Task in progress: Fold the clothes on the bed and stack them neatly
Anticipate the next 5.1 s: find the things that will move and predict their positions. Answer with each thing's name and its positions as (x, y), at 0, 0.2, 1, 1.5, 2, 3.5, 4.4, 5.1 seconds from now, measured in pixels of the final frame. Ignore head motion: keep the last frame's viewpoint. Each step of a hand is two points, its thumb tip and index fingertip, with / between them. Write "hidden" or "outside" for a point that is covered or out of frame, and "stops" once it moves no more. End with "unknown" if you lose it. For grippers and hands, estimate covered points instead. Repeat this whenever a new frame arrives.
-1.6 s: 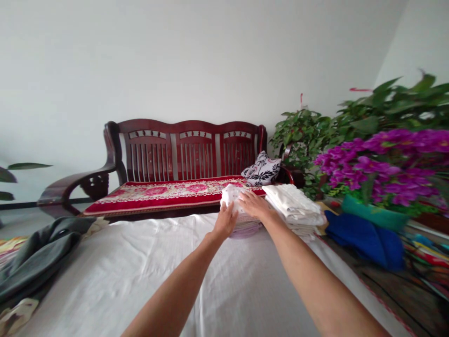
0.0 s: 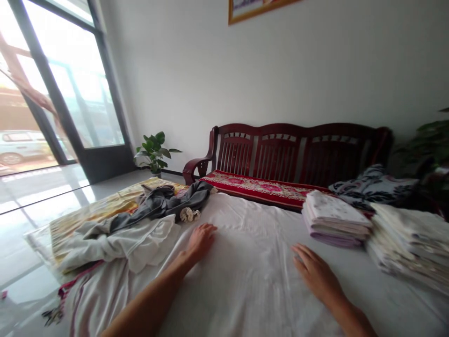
gray leggings with cream lace cuffs: (145, 212) (145, 212) (150, 208) (208, 206) (223, 230) (255, 253) (255, 254) (265, 258)
left hand: (212, 236)/(218, 230) (191, 222)/(196, 214) (150, 201)/(149, 201) (214, 189)/(213, 189) (218, 230)/(226, 215) (244, 255)/(258, 245) (238, 259)/(249, 252) (244, 253)/(253, 254)
right hand: (297, 257)/(291, 248) (297, 257)/(291, 248) (297, 257)/(291, 248) (297, 257)/(292, 248) (299, 258)/(292, 249) (294, 258)/(286, 255) (276, 272)/(270, 264) (338, 259)/(331, 257)

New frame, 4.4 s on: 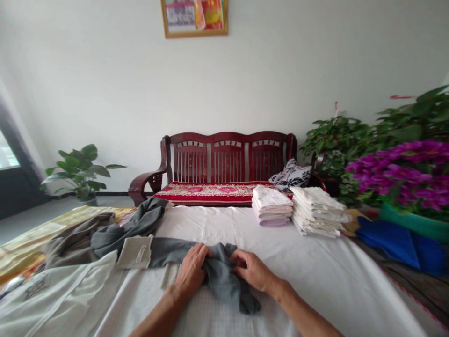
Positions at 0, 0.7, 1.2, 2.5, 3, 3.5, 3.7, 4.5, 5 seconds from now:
gray leggings with cream lace cuffs: (213, 262) (224, 261) (229, 263) (240, 251) (242, 255) (241, 254) (243, 258) (256, 272) (258, 269)
left hand: (199, 273)/(210, 261) (205, 264)/(214, 261) (210, 264)/(214, 262) (174, 228)/(172, 226) (189, 255)/(182, 255) (184, 255)/(184, 252) (175, 256)/(176, 257) (171, 232)/(167, 230) (171, 228)/(168, 225)
right hand: (235, 270)/(230, 265) (278, 238)/(274, 237) (274, 227)/(279, 230) (294, 228)/(290, 222) (289, 236)/(286, 231) (291, 248)/(282, 237) (296, 245)/(288, 236) unknown

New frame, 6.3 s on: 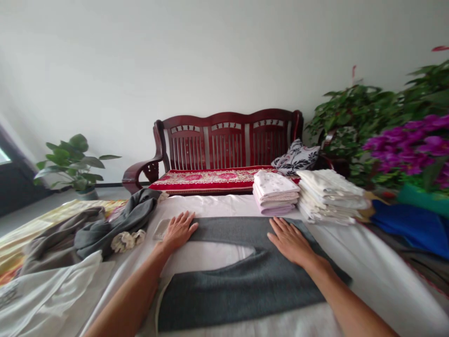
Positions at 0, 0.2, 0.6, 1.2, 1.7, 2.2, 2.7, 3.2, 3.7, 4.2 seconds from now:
left hand: (196, 224)/(194, 213) (193, 223)/(194, 213) (195, 224)/(194, 214) (229, 254)/(226, 233) (218, 285)/(218, 256) (209, 281)/(209, 256) (214, 289)/(223, 276) (225, 291)/(232, 279) (218, 306)/(230, 272) (226, 327)/(244, 315)
right hand: (269, 234)/(270, 221) (253, 234)/(252, 223) (281, 231)/(285, 219) (274, 239)/(272, 226) (283, 256)/(279, 244) (287, 251)/(287, 236) (277, 266)/(278, 270) (250, 310)/(250, 313) (257, 326)/(254, 336) (262, 310)/(261, 320)

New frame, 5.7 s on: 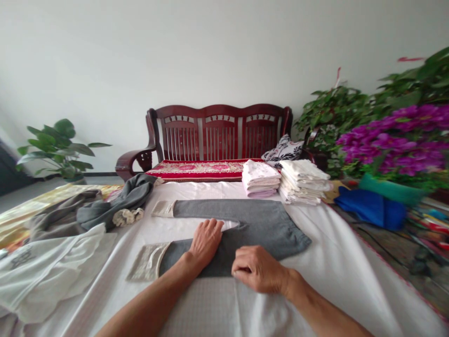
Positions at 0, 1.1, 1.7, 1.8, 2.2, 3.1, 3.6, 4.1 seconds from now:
left hand: (220, 232)/(224, 229) (216, 292)/(229, 267) (164, 246)/(159, 249) (163, 245)/(158, 250) (153, 250)/(149, 252) (246, 283)/(253, 254) (249, 246)/(258, 237) (254, 253)/(257, 238)

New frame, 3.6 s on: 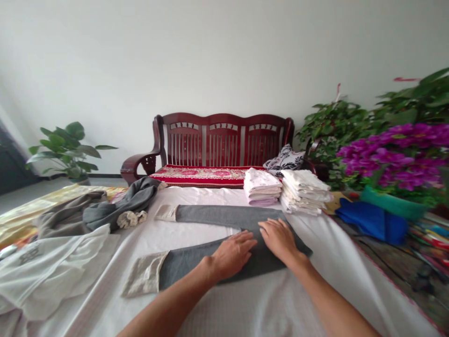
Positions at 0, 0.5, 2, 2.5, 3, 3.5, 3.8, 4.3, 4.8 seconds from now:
left hand: (249, 253)/(259, 244) (255, 261)/(258, 245) (210, 216)/(213, 210) (168, 208)/(162, 209) (164, 203)/(164, 198) (240, 216)/(239, 207) (201, 210)/(200, 202) (209, 238)/(210, 222) (189, 273)/(198, 249)
right hand: (263, 227)/(258, 223) (234, 210)/(232, 203) (262, 216)/(265, 208) (262, 215)/(265, 207) (261, 215)/(264, 208) (260, 216)/(261, 208) (259, 217)/(261, 208) (257, 217)/(261, 207) (260, 240)/(261, 225)

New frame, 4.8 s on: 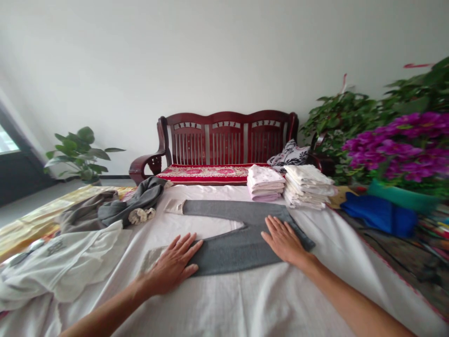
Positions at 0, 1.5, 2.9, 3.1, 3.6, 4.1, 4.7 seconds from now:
gray leggings with cream lace cuffs: (243, 234) (236, 210) stops
left hand: (196, 265)/(203, 243) (176, 196)/(174, 200) (248, 224)/(240, 217) (252, 221)/(241, 216) (247, 223)/(244, 227) (250, 228)/(253, 230) (247, 211)/(250, 214)
right hand: (263, 234)/(265, 220) (280, 197)/(278, 199) (277, 207)/(275, 204) (277, 206)/(275, 203) (278, 206)/(276, 203) (264, 201)/(265, 203) (260, 198)/(257, 198)

